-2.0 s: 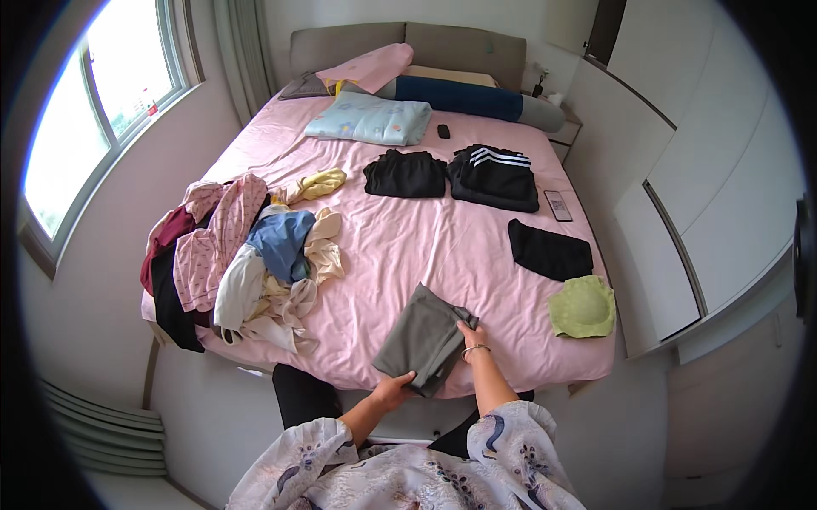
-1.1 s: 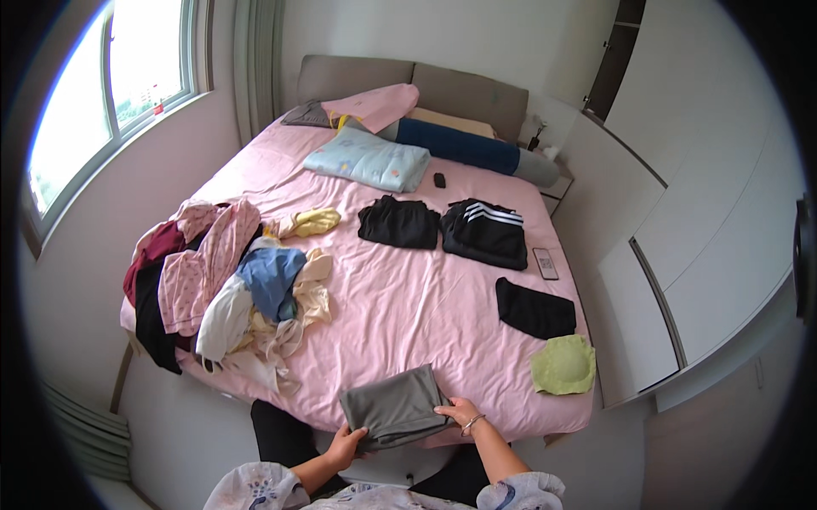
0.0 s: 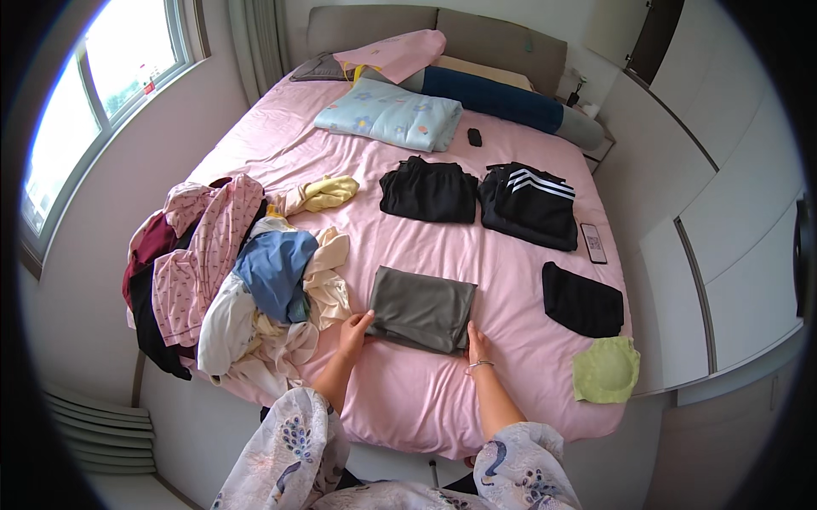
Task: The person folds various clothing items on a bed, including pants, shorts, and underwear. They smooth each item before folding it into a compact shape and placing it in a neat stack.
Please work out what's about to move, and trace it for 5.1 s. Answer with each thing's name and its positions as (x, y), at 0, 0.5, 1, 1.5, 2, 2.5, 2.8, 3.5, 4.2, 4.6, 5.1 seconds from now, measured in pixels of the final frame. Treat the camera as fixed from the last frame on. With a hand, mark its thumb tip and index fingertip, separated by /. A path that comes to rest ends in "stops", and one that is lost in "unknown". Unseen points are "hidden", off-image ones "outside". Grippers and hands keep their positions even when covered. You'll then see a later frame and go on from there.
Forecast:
gray folded garment: (421, 310) (417, 315) (420, 316) (421, 315) (421, 316) (418, 315) (423, 305) (428, 183) stops
left hand: (369, 310)/(373, 315) (383, 280)/(383, 284) (419, 303)/(419, 279) (395, 338)/(375, 302) (353, 317)/(357, 312) (377, 313)/(380, 316) (385, 306)/(387, 301) (394, 227)/(386, 206) (384, 351)/(369, 326) (372, 377)/(358, 354) (270, 293)/(264, 292)
right hand: (470, 320)/(465, 334) (456, 294)/(458, 295) (426, 304)/(436, 282) (436, 337)/(463, 312) (470, 341)/(477, 336) (451, 325)/(454, 328) (460, 316)/(461, 312) (460, 234)/(480, 222) (467, 361)/(483, 338) (471, 394)/(489, 375) (470, 392)/(489, 373)

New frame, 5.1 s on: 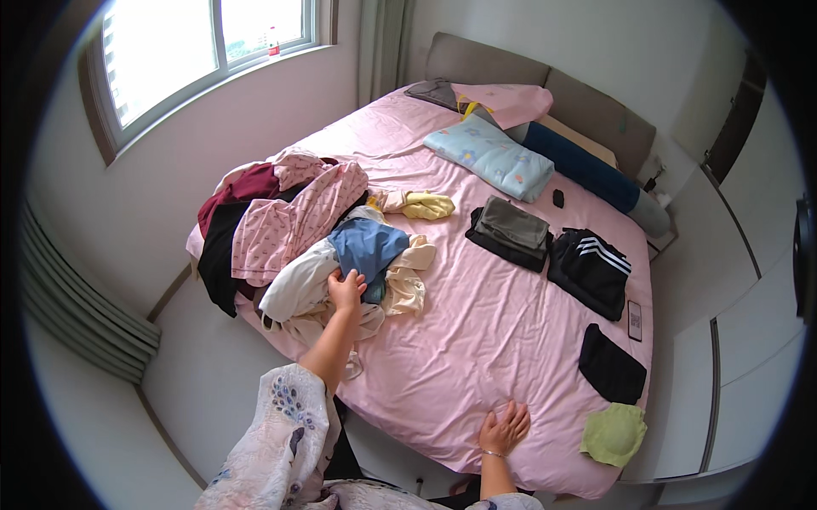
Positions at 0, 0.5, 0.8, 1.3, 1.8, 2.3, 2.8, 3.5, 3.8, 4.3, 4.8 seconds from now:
blue boxer briefs: (368, 251) (456, 342) (464, 394) (459, 392) (468, 402) (455, 399) (478, 402) (469, 406) (480, 403) (503, 364) (455, 432)
left hand: (353, 270)/(346, 268) (458, 392)/(463, 389) (422, 431)/(429, 424) (432, 358)/(428, 358) (393, 365)/(396, 365) (388, 365)/(389, 360) (409, 363)/(415, 358) (415, 376)/(401, 358) (400, 354)/(403, 336) (390, 298)/(409, 285) (403, 331)/(413, 316)
right hand: (494, 415)/(516, 403) (501, 414)/(515, 405) (519, 410)/(518, 406) (495, 392)/(504, 388) (538, 432)/(538, 435) (511, 387)/(510, 393) (551, 397)/(551, 387) (506, 406)/(511, 404) (561, 393)/(559, 396) (608, 386)/(613, 370) (582, 408)/(578, 399)

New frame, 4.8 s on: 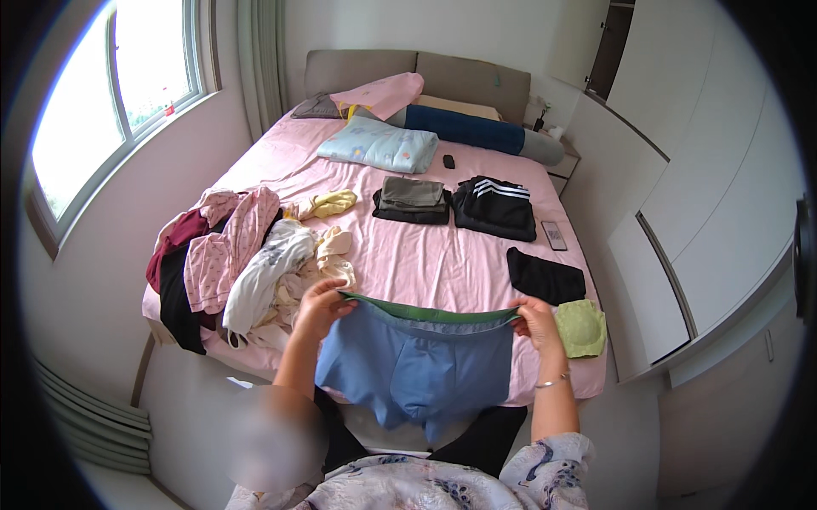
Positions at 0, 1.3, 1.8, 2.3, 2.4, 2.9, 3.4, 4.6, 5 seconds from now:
blue boxer briefs: (417, 363) (431, 339) (429, 339) (430, 341) (429, 339) (430, 347) (422, 315) (421, 307) (422, 305)
left hand: (340, 293)/(344, 279) (346, 346)/(340, 344) (369, 363)/(365, 364) (335, 340)/(328, 338) (340, 333)/(334, 329) (378, 305)/(376, 288) (365, 279)/(366, 280) (365, 340)/(361, 340) (353, 306)/(352, 310)
right hand: (521, 308)/(514, 303) (513, 363)/(511, 364) (484, 372)/(478, 383) (526, 370)/(522, 372) (531, 364)/(528, 365) (495, 315)/(499, 313) (477, 267)/(481, 266) (458, 349)/(459, 352) (420, 359)/(433, 350)

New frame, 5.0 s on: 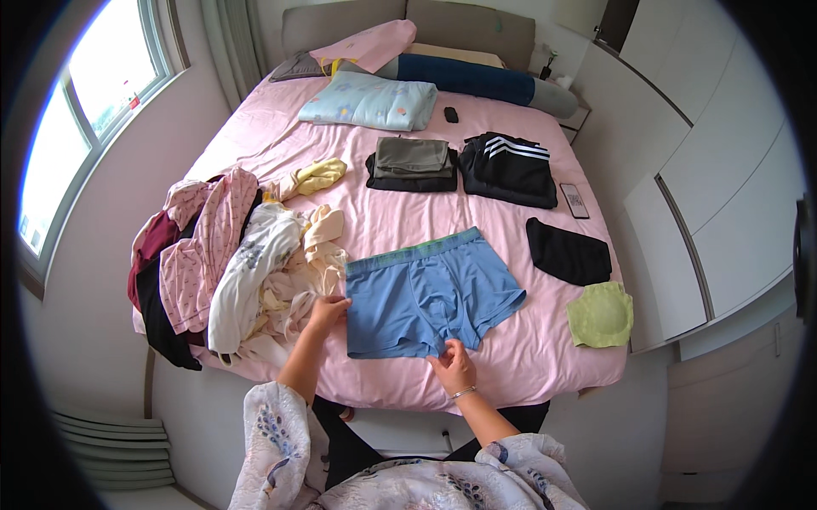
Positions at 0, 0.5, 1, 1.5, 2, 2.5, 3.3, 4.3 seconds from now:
blue boxer briefs: (430, 293) (430, 294) (425, 311) (423, 325) (430, 322) (424, 327) (424, 332) (426, 322)
left hand: (351, 299)/(350, 302) (353, 270)/(351, 277) (336, 300)/(335, 299) (341, 344)/(342, 340) (341, 326)/(348, 332) (382, 395)/(375, 394) (376, 391)/(379, 398) (331, 360)/(346, 344)
right hand: (432, 358)/(447, 347) (438, 359)/(444, 343) (459, 376)/(451, 368) (468, 385)/(469, 369) (467, 379)/(465, 371) (463, 381)/(466, 377) (438, 399)/(438, 391) (419, 372)/(417, 365)

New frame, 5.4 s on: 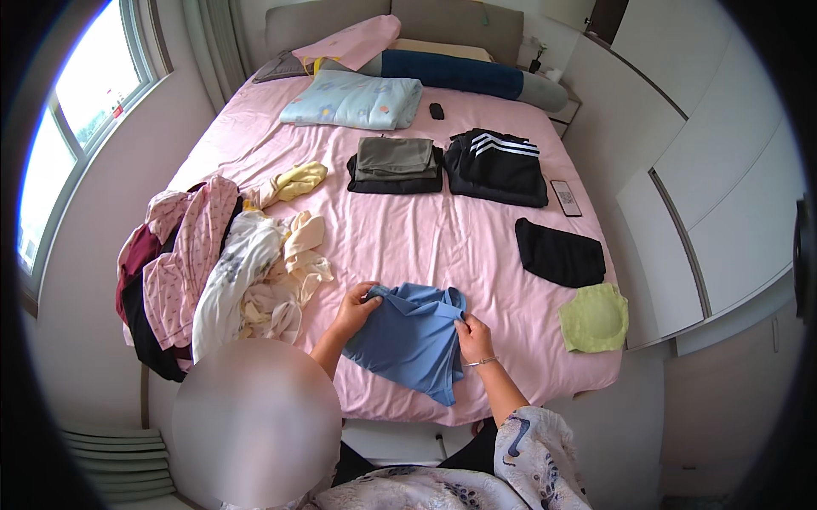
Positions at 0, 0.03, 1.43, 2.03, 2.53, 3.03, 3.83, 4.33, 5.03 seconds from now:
blue boxer briefs: (408, 339) (408, 337) (398, 327) (398, 326) (422, 253) (419, 299) (413, 339) stops
left hand: (380, 301)/(382, 295) (380, 298)/(382, 292) (350, 288)/(351, 293) (351, 286)/(346, 282) (357, 241)/(356, 232) (366, 337)/(374, 329) (362, 313)/(354, 304) (370, 312)/(367, 313) (356, 303)/(353, 312)
right hand: (455, 321)/(456, 317) (454, 315)/(455, 312) (448, 284)/(451, 286) (443, 280)/(456, 281) (484, 238)/(489, 235) (471, 338)/(465, 333) (482, 291)/(481, 297) (470, 302)/(482, 307) (467, 289)/(472, 292)

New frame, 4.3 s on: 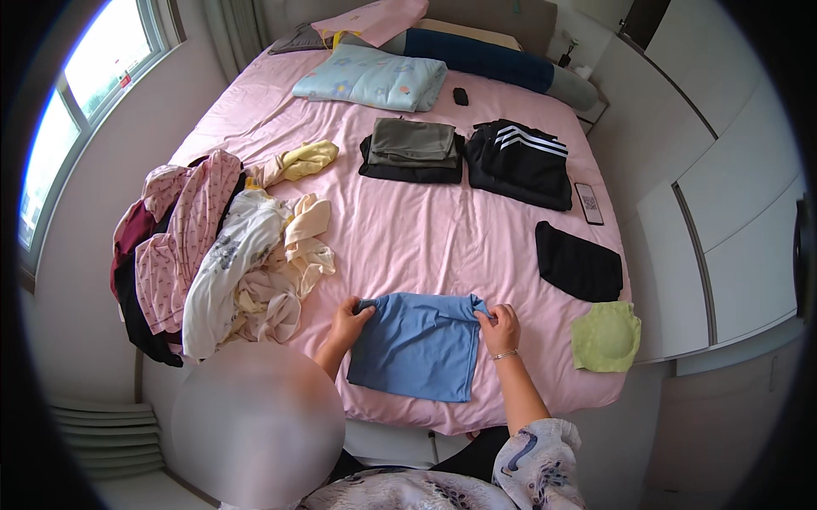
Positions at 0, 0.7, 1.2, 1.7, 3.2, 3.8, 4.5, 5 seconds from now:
left hand: (373, 308)/(369, 308) (359, 298)/(355, 306) (390, 340)/(394, 316) (347, 359)/(363, 344) (359, 332)/(353, 332) (365, 325)/(356, 325) (377, 329)/(367, 322) (392, 344)/(391, 324)
right hand: (480, 308)/(493, 315) (478, 292)/(484, 295) (464, 307)/(469, 293) (479, 372)/(468, 352) (456, 339)/(468, 341) (450, 352)/(458, 330) (467, 365)/(481, 349) (469, 363)/(481, 349)

